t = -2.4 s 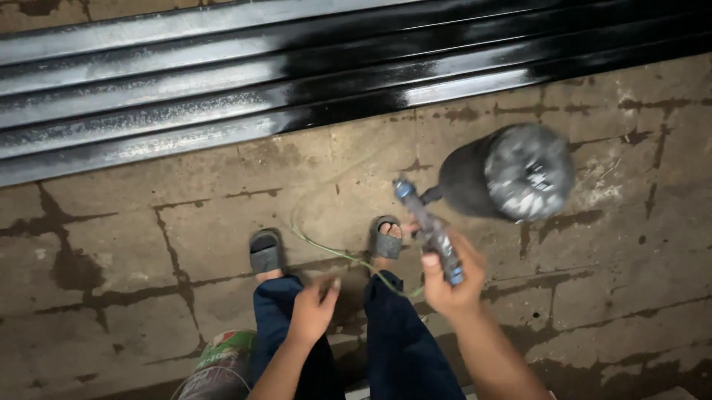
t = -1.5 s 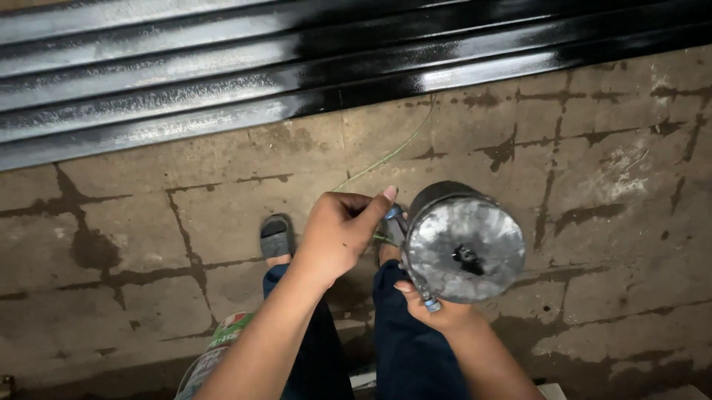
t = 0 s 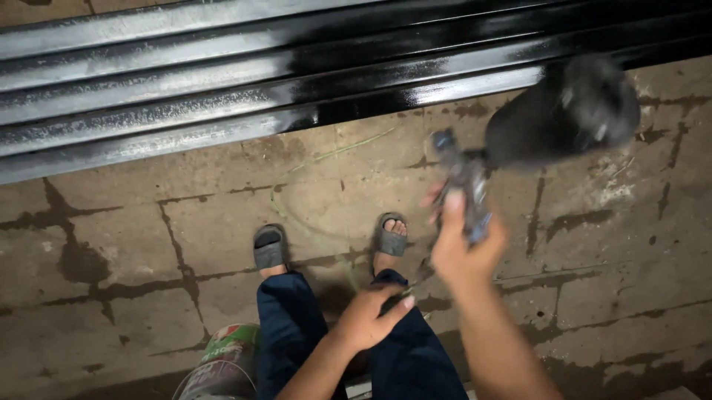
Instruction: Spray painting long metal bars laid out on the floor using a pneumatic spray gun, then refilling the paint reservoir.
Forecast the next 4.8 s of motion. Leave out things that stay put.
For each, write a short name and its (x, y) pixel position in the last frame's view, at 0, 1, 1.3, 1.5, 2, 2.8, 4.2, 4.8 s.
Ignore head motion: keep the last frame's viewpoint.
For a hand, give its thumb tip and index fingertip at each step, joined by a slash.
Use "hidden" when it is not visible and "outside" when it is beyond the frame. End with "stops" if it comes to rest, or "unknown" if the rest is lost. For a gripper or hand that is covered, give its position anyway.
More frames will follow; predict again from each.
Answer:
spray gun with paint cup: (484, 161) (451, 65) (398, 74) (370, 74) (387, 64) (496, 45) (519, 50) (415, 65)
green air hose: (384, 300) (314, 372) (313, 374) (314, 375) (312, 374) (315, 357) (317, 361) (316, 368)
left hand: (410, 296)/(401, 305) (316, 391)/(312, 371) (318, 389)/(313, 372) (320, 388)/(314, 372) (321, 383)/(311, 363) (317, 383)/(315, 354) (318, 383)/(314, 357) (319, 384)/(313, 348)
right hand: (453, 196)/(440, 190) (435, 82)/(433, 107) (385, 92)/(389, 113) (362, 100)/(364, 125) (375, 80)/(374, 114) (479, 52)/(466, 80) (500, 56)/(490, 91) (401, 79)/(401, 102)

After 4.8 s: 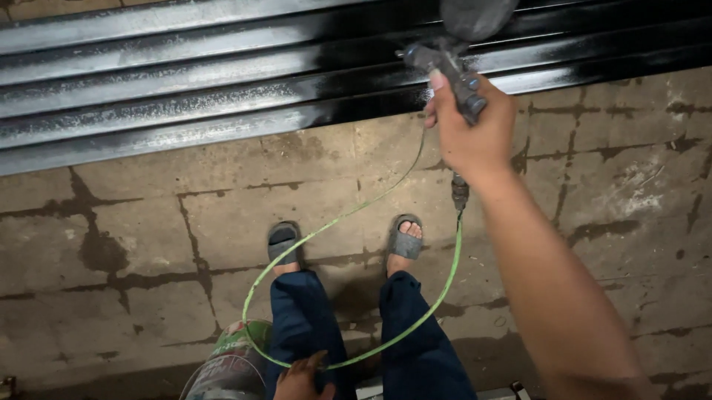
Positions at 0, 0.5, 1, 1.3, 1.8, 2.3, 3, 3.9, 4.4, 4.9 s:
spray gun with paint cup: (451, 61) (396, 75) (497, 62) (587, 54) (641, 20) (541, 37) (421, 47) (455, 36) (525, 32) (614, 30)
left hand: (331, 384)/(326, 348) (332, 383)/(326, 352) (332, 384)/(327, 357) (331, 386)/(327, 355) (333, 385)/(327, 352) (336, 385)/(332, 362) (334, 385)/(330, 372) (336, 382)/(331, 368) (337, 384)/(333, 366) (339, 381)/(335, 360)
right hand: (435, 75)/(433, 99) (391, 94)/(391, 121) (481, 71)/(469, 108) (568, 61)/(554, 87) (623, 19)/(610, 38) (521, 41)/(514, 65) (405, 59)/(409, 80) (440, 45)/(438, 65) (509, 37)/(500, 67) (593, 23)/(576, 49)

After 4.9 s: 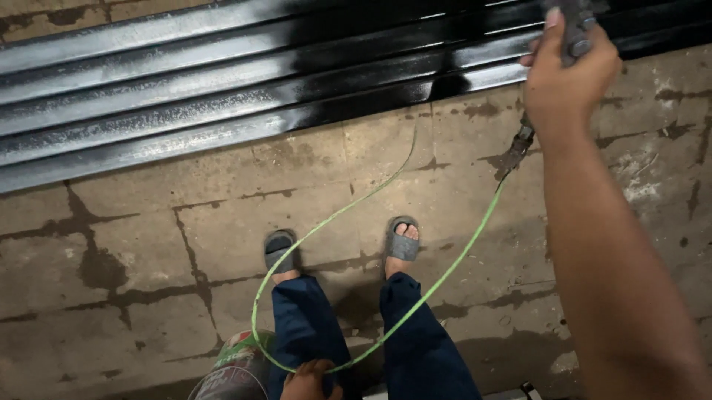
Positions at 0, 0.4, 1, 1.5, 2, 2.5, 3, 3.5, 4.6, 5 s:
spray gun with paint cup: (576, 16) (542, 11) (435, 34) (371, 44) (376, 43) (476, 24) (582, 13) (573, 11) (464, 16) (415, 23)
green air hose: (334, 370) (333, 372) (327, 382) (324, 385) (325, 385) (329, 379) (329, 367) (333, 367) (330, 368) (329, 373)
left hand: (338, 386)/(334, 365) (338, 390)/(333, 369) (332, 389)/(330, 375) (330, 395)/(326, 378) (329, 388)/(328, 379) (331, 387)/(333, 375) (333, 383)/(332, 360) stops
right hand: (555, 10)/(543, 37) (522, 9)/(514, 36) (418, 43)/(420, 67) (358, 55)/(363, 78) (362, 57)/(369, 73) (459, 30)/(455, 60) (560, 7)/(550, 27) (553, 2)/(542, 40) (448, 25)/(446, 46) (400, 32)/(404, 57)

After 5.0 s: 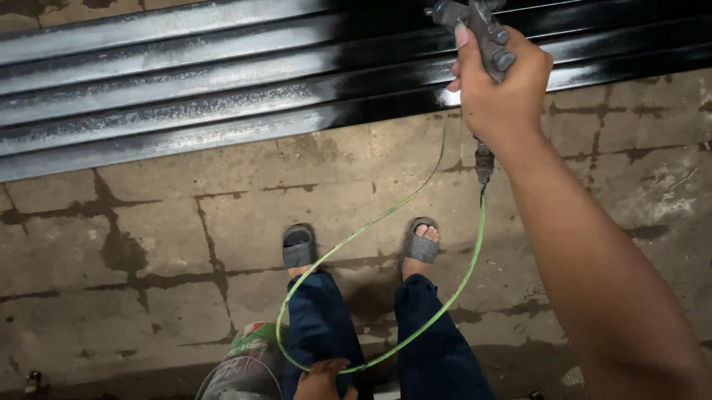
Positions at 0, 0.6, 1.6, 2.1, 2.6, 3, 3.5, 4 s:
spray gun with paint cup: (479, 20) (408, 29) (541, 11) (620, 18) (696, 17) (609, 17) (509, 3) (366, 53)
green air hose: (345, 371) (343, 377) (348, 373) (354, 361) (358, 358) (357, 366) (350, 372) (344, 378)
left hand: (352, 390)/(348, 360) (355, 388)/(349, 363) (355, 390)/(354, 362) (360, 386)/(357, 354) (363, 383)/(360, 350) (362, 388)/(360, 358) (354, 385)/(358, 365) (354, 387)/(348, 368)
right hand: (462, 30)/(462, 56) (394, 47)/(399, 74) (521, 9)/(511, 38) outside/(585, 26) outside/(672, 6) (583, 3)/(568, 33) (492, 6)/(485, 36) (353, 82)/(359, 84)

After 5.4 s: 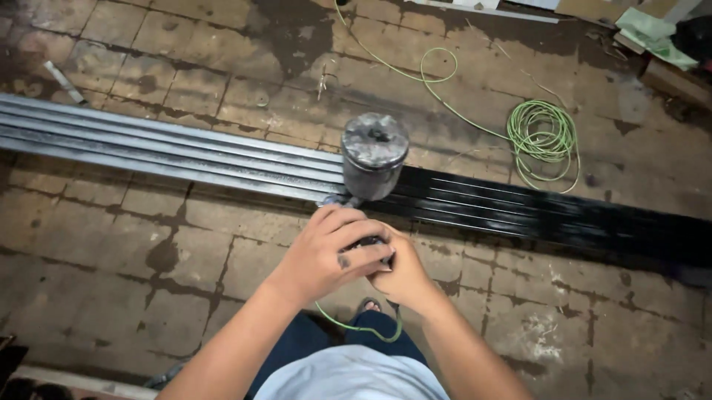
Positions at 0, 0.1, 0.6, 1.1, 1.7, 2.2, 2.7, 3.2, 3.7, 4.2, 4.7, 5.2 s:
spray gun with paint cup: (362, 194) (356, 198) (350, 205) (356, 203) (408, 180) (348, 235) (337, 227) (312, 220) (283, 215) (301, 219) (333, 225) (349, 228)
green air hose: (356, 328) (357, 329) (363, 342) (360, 337) (325, 297) (227, 327) (246, 348) (248, 350) (248, 348) (251, 344) (257, 338) (260, 336)
left hand: (390, 262)/(388, 251) (388, 262)/(385, 252) (386, 271)/(379, 260) (380, 279)/(377, 249) (330, 305)/(336, 297) (229, 331)/(227, 330) (243, 352)/(244, 348) (245, 353)/(243, 353) (246, 350)/(244, 352) (250, 347)/(250, 346) (252, 345)/(258, 334) (252, 346)/(260, 335)
right hand: (368, 261)/(353, 232) (367, 263)/(351, 238) (369, 271)/(348, 248) (361, 258)/(353, 226) (373, 208)/(375, 211) (330, 242)/(325, 251) (323, 233)/(321, 243) (300, 227)/(302, 234) (272, 225)/(274, 228) (289, 227)/(289, 233) (320, 231)/(317, 239) (337, 232)/(336, 239)

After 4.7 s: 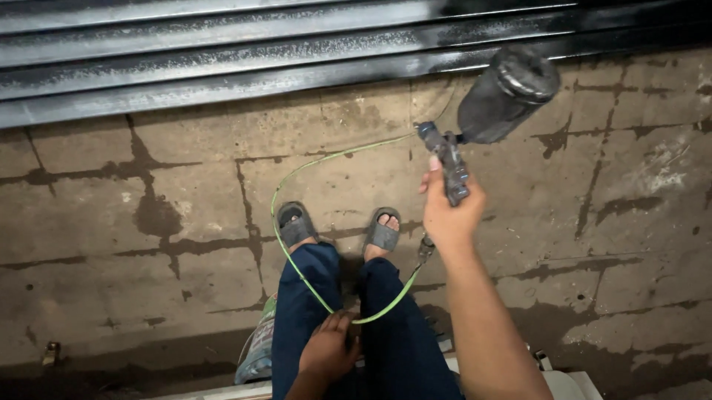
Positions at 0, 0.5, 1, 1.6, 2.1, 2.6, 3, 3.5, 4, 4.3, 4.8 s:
spray gun with paint cup: (458, 142) (497, 140) (424, 143) (347, 150) (396, 142) (454, 139) (494, 138) (479, 141) (418, 138) (385, 143) (367, 145)
left hand: (358, 339)/(353, 314) (359, 340)/(358, 315) (362, 343)/(356, 323) (360, 344)/(356, 330) (360, 343)/(357, 328) (363, 341)/(362, 320) (365, 342)/(364, 314) (365, 344)/(362, 320) (364, 344)/(361, 326) (362, 346)/(358, 334) (359, 348)/(357, 333)
right hand: (434, 162)/(428, 179) (472, 156)/(467, 167) (404, 166)/(406, 179) (337, 181)/(343, 187) (379, 166)/(379, 179) (434, 156)/(425, 177) (471, 150)/(458, 171) (457, 157)/(446, 175) (402, 162)/(403, 173) (373, 170)/(376, 186) (353, 172)/(357, 188)

